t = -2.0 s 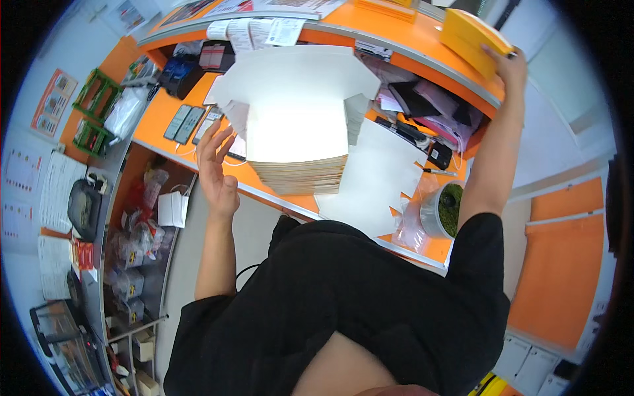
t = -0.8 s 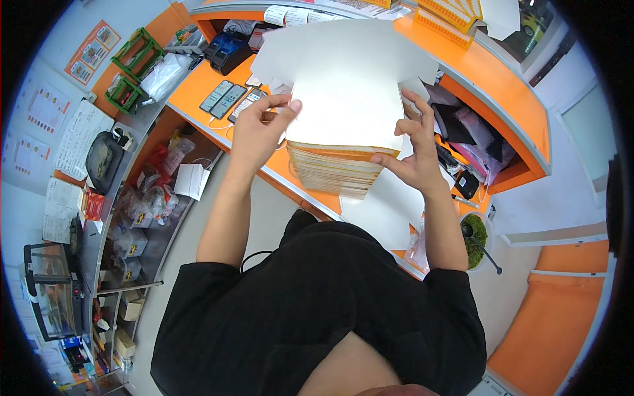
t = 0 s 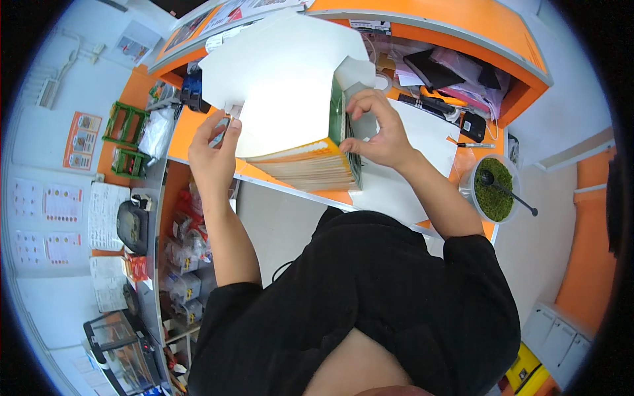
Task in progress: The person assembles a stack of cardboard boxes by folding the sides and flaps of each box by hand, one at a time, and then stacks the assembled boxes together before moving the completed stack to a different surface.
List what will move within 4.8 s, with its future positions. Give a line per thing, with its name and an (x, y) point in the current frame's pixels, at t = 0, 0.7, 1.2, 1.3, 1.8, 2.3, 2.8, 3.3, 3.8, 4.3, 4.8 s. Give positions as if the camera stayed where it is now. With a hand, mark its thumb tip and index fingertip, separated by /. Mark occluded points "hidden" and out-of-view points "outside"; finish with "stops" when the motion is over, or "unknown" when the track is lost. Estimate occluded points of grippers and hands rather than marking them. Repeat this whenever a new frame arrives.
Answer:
yellow and white cardboard box: (287, 107) (285, 130) (287, 138) (286, 142) (280, 146) (288, 151) (278, 134) (270, 134) (270, 134) hidden hidden
yellow and white cardboard box: hidden hidden hidden hidden hidden hidden hidden hidden outside (225, 137) (261, 115)
left hand: (240, 121)/(230, 112) (315, 101)/(294, 107) (322, 109)/(305, 104) (320, 111)/(304, 103) (320, 118)/(306, 107) (329, 113)/(309, 109) (271, 199)/(264, 166) (287, 184)/(258, 168) (285, 177)/(254, 143) (192, 201)/(210, 144) (236, 151)/(238, 133)
right hand: (338, 150)/(359, 116) (329, 158)/(331, 129) (331, 159)/(337, 135) (331, 162)/(338, 137) (332, 171)/(338, 142) (335, 178)/(339, 156) (340, 174)/(333, 154) (350, 109)/(341, 54) outside (352, 125)/(321, 114) (325, 140)/(309, 124)

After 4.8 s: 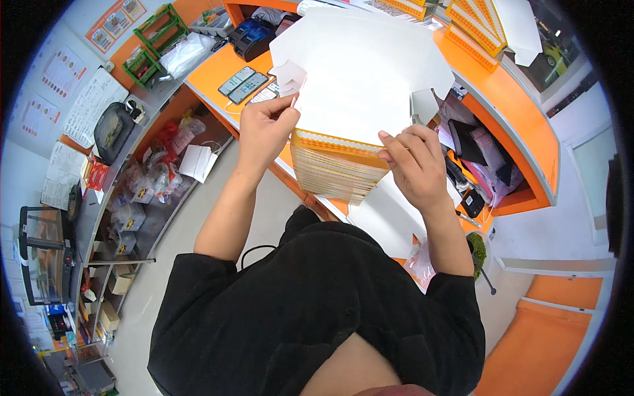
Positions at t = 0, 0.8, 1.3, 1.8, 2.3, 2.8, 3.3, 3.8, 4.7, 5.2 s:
yellow and white cardboard box: (353, 97) (343, 109) (345, 115) (344, 132) (347, 137) (351, 128) (362, 115) (362, 115) hidden hidden
yellow and white cardboard box: (492, 20) hidden hidden hidden hidden hidden hidden (511, 26) (353, 93) (350, 81)
left hand: (290, 112)/(298, 97) (277, 114)/(278, 98) (309, 77)/(283, 64) (376, 124)/(358, 123) (384, 130)/(362, 122) (326, 151)/(328, 104) (311, 159)/(295, 123) (275, 155)/(267, 105) (310, 127)/(296, 122) (307, 114)/(304, 106)
right hand: (381, 151)/(385, 131) (392, 138)/(395, 142) (379, 141)/(386, 142) (375, 165)/(386, 148) (370, 189)/(382, 165) (363, 189)/(380, 158) (409, 147)/(445, 109) (528, 30)/(531, 31) (378, 143)/(388, 120) (394, 144)/(401, 133)

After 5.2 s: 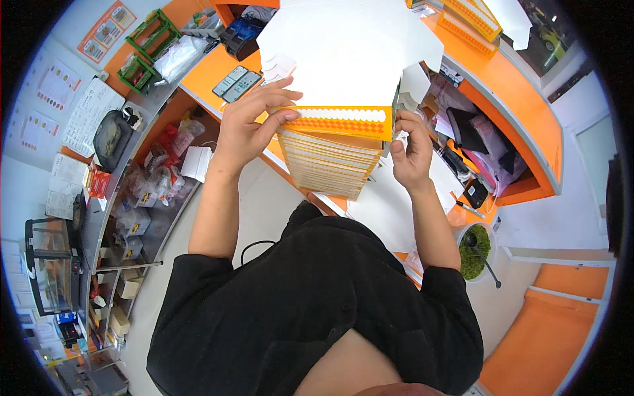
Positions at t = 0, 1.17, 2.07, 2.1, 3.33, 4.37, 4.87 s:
yellow and white cardboard box: (339, 74) (323, 119) (327, 119) (327, 119) (338, 108) (343, 100) (343, 100)
yellow and white cardboard box: (479, 13) hidden hidden hidden hidden (483, 8) (470, 3)
left hand: (295, 112)/(291, 104) (380, 104)/(357, 101) (370, 105)/(353, 104) (368, 104)/(352, 104) (297, 148)/(289, 137) (304, 157)/(307, 133) (311, 136)/(303, 95)
right hand: (388, 137)/(395, 125) (368, 162)/(380, 140) (373, 159)/(384, 142) (372, 161)/(384, 143) (379, 165)/(397, 151) (481, 3)/(484, 3) (490, 19)/(488, 3)

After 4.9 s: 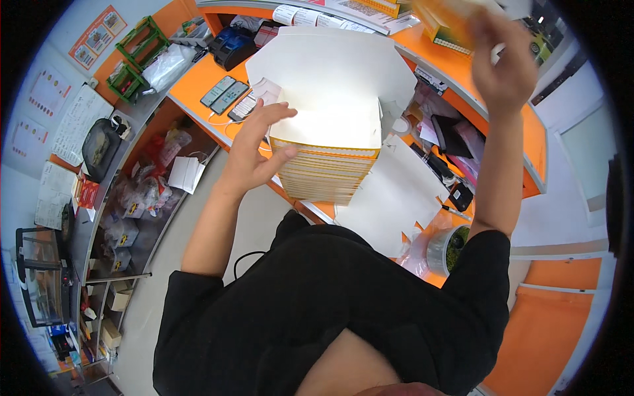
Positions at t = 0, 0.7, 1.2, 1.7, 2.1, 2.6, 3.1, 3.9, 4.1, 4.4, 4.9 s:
stack of nested cardboard boxes: (322, 174) (322, 174) (322, 174) (322, 174) (322, 174) (322, 174) (322, 174) (322, 174) (316, 186) (306, 180) (397, 162)
yellow and white cardboard box: (454, 15) (327, 99) (313, 107) (315, 108) (305, 127) (312, 131) (306, 141) (312, 130) (314, 133) (302, 127) (407, 138)
left hand: (300, 148)/(292, 108) (286, 137)/(276, 120) (252, 129)/(258, 122) (220, 117)/(226, 94) (368, 109)/(330, 111) (360, 118)/(332, 117) (359, 125)/(337, 119) (266, 144)/(274, 122) (264, 150)/(276, 116) (230, 142)/(246, 122) (342, 133)/(355, 124)
right hand: (473, 32)/(472, 16) (410, 127)/(412, 124) (357, 152)/(371, 148) (347, 158)/(363, 149) (347, 160)/(366, 147) (346, 185)/(360, 165) (351, 190)/(364, 168) (357, 185)/(363, 149) (357, 189)/(363, 151) (345, 197)/(387, 153) (391, 177)/(408, 168)

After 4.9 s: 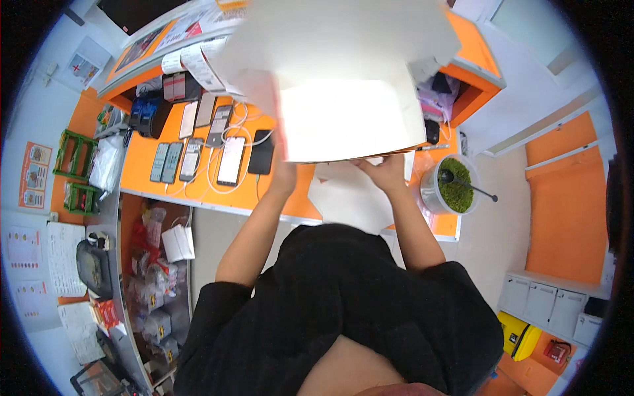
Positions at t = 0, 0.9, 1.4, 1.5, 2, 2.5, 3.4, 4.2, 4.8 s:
stack of nested cardboard boxes: (345, 144) (394, 126) (371, 126) (366, 124) (368, 131) stops
yellow and white cardboard box: (345, 109) (416, 82) (381, 81) (374, 78) (382, 91) hidden hidden hidden hidden
yellow and white cardboard box: hidden outside (346, 4) (347, 7) (356, 33) (384, 57) (403, 78) (370, 73) (375, 100)
left hand: (280, 142)/(289, 125) (369, 149)/(336, 104) (348, 130)/(329, 105) (345, 129)/(326, 107) (305, 119)/(208, 66) (369, 95)/(321, 61) (361, 82)/(322, 49) (302, 58)/(295, 48) (398, 89)/(381, 76)
right hand: (349, 155)/(361, 137) outside outside outside outside (491, 54)/(489, 56) (444, 71)/(434, 63) (426, 87)/(419, 71) (416, 132)/(417, 118)

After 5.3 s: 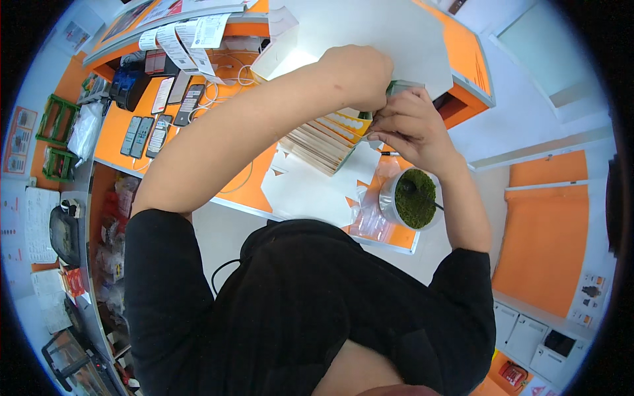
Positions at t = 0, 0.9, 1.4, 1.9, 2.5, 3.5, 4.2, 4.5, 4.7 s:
yellow and white cardboard box: (322, 84) (321, 62) (321, 62) hidden hidden hidden hidden hidden hidden
yellow and white cardboard box: hidden outside outside (369, 29) (347, 59) (323, 54) (323, 78) (314, 74) (327, 87)
left hand: (373, 95)/(363, 82) outside outside (275, 49)/(285, 9) (272, 91)/(277, 50) (269, 62)/(249, 18) (373, 78)/(351, 73) (372, 90)/(349, 83) (378, 68)/(337, 72)
right hand: (377, 138)/(378, 126) (467, 105)/(480, 83) (493, 86)/(538, 65) (412, 95)/(474, 52) (364, 122)/(427, 82) (355, 132)/(394, 82) (357, 147)/(371, 126) (361, 150)/(375, 135) (362, 140)/(381, 103)

